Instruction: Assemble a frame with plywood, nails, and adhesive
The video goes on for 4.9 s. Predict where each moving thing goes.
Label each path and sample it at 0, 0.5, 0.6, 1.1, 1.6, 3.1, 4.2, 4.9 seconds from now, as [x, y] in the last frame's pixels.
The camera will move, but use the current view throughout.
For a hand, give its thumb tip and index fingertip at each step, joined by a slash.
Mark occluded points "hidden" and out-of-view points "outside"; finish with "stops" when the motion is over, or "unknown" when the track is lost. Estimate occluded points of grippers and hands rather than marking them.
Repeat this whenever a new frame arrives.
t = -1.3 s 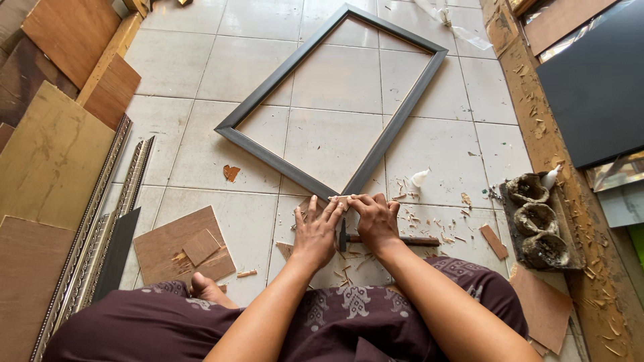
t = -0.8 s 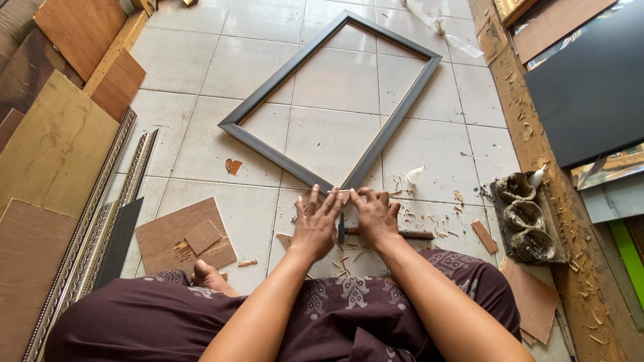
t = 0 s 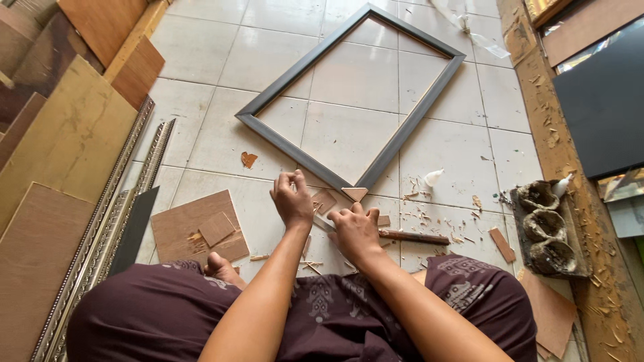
flat metal blade: [324, 222] [352, 194] [357, 188] [361, 190] [359, 190] hidden [388, 200] hidden
left hand: [297, 172]/[299, 181] [311, 175]/[314, 174] [334, 187]/[335, 177] [351, 218]/[349, 191] [350, 220]/[350, 191] [352, 221]/[350, 190] [358, 197]/[355, 196] [397, 187]/[376, 169]
right hand: [331, 237]/[331, 221] [347, 219]/[346, 217] [360, 209]/[363, 204] [367, 191]/[366, 192] [363, 192]/[360, 193] [362, 199]/[356, 198] [389, 212]/[390, 204] [413, 180]/[405, 178]

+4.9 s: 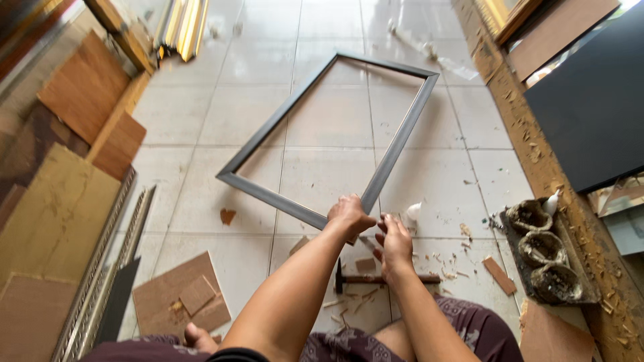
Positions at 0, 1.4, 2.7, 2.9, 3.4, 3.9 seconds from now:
rectangular picture frame, gold front and dark back: [337, 141] [293, 172] [270, 164] [282, 162] [286, 164] [331, 166]
left hand: [377, 223]/[355, 206] [265, 240]/[270, 235] [243, 225]/[258, 227] [222, 217]/[239, 222] [274, 238]/[262, 238] [204, 233]/[242, 219]
right hand: [388, 216]/[381, 214] [361, 213]/[355, 211] [357, 214]/[343, 211] [326, 230]/[319, 227] [299, 246]/[305, 243] [357, 190]/[353, 188]

